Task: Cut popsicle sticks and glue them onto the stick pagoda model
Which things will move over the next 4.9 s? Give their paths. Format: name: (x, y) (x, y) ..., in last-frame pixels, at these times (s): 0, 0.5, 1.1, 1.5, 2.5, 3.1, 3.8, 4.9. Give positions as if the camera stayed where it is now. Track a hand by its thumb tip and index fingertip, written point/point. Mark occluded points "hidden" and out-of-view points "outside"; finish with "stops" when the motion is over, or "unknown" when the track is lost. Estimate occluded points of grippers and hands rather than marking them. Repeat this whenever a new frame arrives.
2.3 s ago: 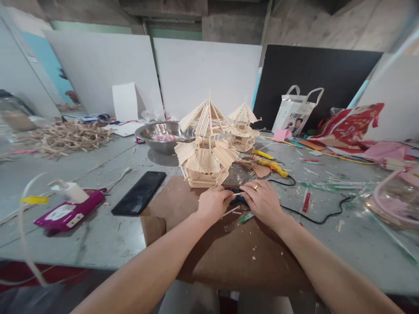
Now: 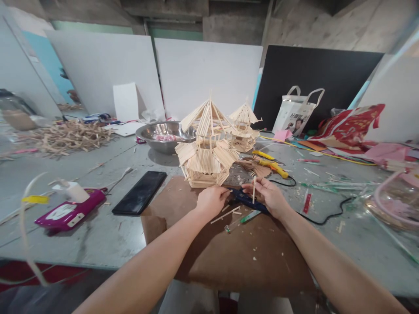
thin wooden stick: (254, 192) (246, 190) (246, 190) (245, 190) (189, 146) (196, 137) stops
left hand: (228, 193)/(228, 197) (239, 198)/(239, 199) (238, 198)/(238, 200) (237, 197)/(236, 201) (190, 149)/(193, 153) (197, 132)/(198, 139) stops

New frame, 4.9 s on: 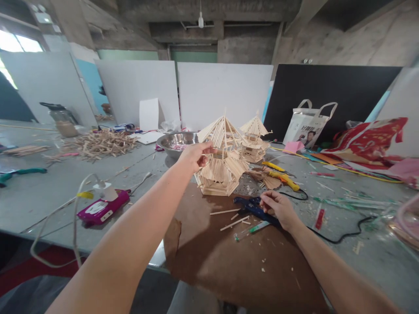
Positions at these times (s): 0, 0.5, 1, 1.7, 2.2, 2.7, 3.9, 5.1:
yellow hot glue gun: (284, 179) (284, 179) (284, 179) (284, 179) (287, 184) hidden (298, 168) (270, 192)
thin wooden stick: (212, 147) (229, 172) (249, 191) (248, 189) (249, 189) (247, 190) (242, 187) (240, 184)
left hand: (213, 142)/(211, 147) (228, 180)/(229, 187) (243, 199)/(241, 205) (242, 198)/(239, 205) (242, 197)/(240, 206) (242, 197)/(240, 207) (237, 192)/(240, 198) (236, 191)/(239, 196)
right hand: (262, 197)/(262, 199) (278, 188)/(277, 188) (283, 192)/(287, 188) (283, 197)/(282, 200) (295, 187)/(298, 189) unknown

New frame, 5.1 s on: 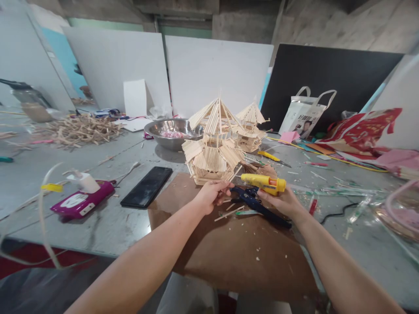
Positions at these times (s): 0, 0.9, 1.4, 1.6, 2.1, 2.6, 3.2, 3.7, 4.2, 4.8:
yellow hot glue gun: (267, 182) (263, 185) (264, 185) (265, 185) (268, 181) (272, 178) (275, 177) (287, 169) (248, 113) (224, 110)
thin wooden stick: (235, 174) (236, 175) (236, 175) (236, 175) (236, 175) (237, 175) (237, 175) (233, 168) (201, 153) (198, 153)
left hand: (230, 182)/(233, 187) (230, 182)/(233, 187) (231, 182)/(233, 188) (231, 182)/(233, 188) (231, 183)/(233, 189) (232, 183)/(233, 190) (232, 184)/(233, 190) (229, 179)/(232, 185) (203, 165)/(210, 169) (199, 164)/(206, 167)
right hand: (259, 194)/(258, 191) (256, 198)/(254, 191) (256, 197)/(255, 190) (257, 196)/(255, 189) (260, 192)/(258, 184) (263, 189)/(262, 184) (265, 186)/(264, 182) (274, 176)/(277, 180) (239, 126)/(246, 131) (215, 124)/(230, 131)

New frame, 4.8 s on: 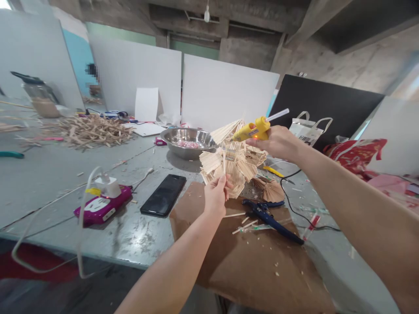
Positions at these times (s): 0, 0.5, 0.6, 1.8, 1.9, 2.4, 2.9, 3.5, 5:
yellow hot glue gun: (254, 130) (254, 130) (255, 130) (306, 185) (306, 185) (303, 188) (302, 188) (303, 188) (306, 187)
thin wooden stick: (225, 165) (225, 165) (225, 165) (228, 147) (229, 145) (232, 141) (232, 140) stops
left hand: (226, 175)/(230, 178) (226, 175)/(229, 178) (226, 175)/(230, 178) (227, 150)/(229, 156) (228, 149)/(230, 155) (233, 144)/(232, 150) (233, 144)/(232, 148) (232, 143)/(231, 146) (226, 144)/(230, 152)
right hand: (249, 142)/(259, 148) (248, 142)/(258, 147) (249, 142)/(258, 147) (315, 190)/(299, 197) (313, 192)/(298, 198) (308, 194)/(295, 201) (307, 194)/(295, 201) (308, 195)/(295, 201) (310, 192)/(297, 194)

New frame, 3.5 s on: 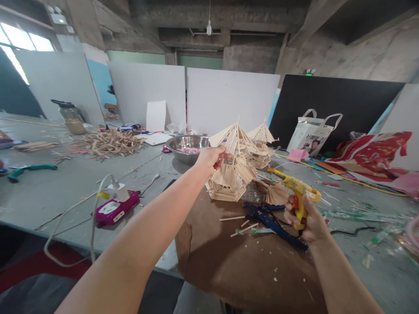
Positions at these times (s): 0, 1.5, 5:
yellow hot glue gun: (300, 189) (303, 189) (292, 194)
thin wooden stick: (232, 218) (232, 218) (235, 179)
left hand: (227, 147)/(226, 151) (221, 149)/(226, 156) (235, 184)/(238, 186)
right hand: (305, 197)/(293, 203) (308, 194)/(295, 196) (296, 195)/(291, 196)

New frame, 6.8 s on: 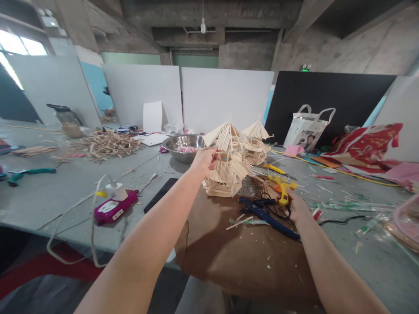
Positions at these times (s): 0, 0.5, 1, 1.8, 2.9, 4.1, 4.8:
thin wooden stick: (217, 145) (217, 144) (217, 144) (217, 144) (215, 148) (214, 161) (241, 178)
left hand: (218, 147)/(222, 151) (217, 147)/(217, 153) (218, 147)/(215, 152) (219, 147)/(215, 151) (218, 152)/(221, 155) (215, 168)/(219, 172) (236, 188)/(239, 196)
right hand: (285, 189)/(282, 190) (285, 187)/(282, 190) (285, 187)/(282, 190) (285, 188)/(282, 190) (284, 189)/(282, 190) (285, 190)/(284, 191) (272, 198)/(274, 202)

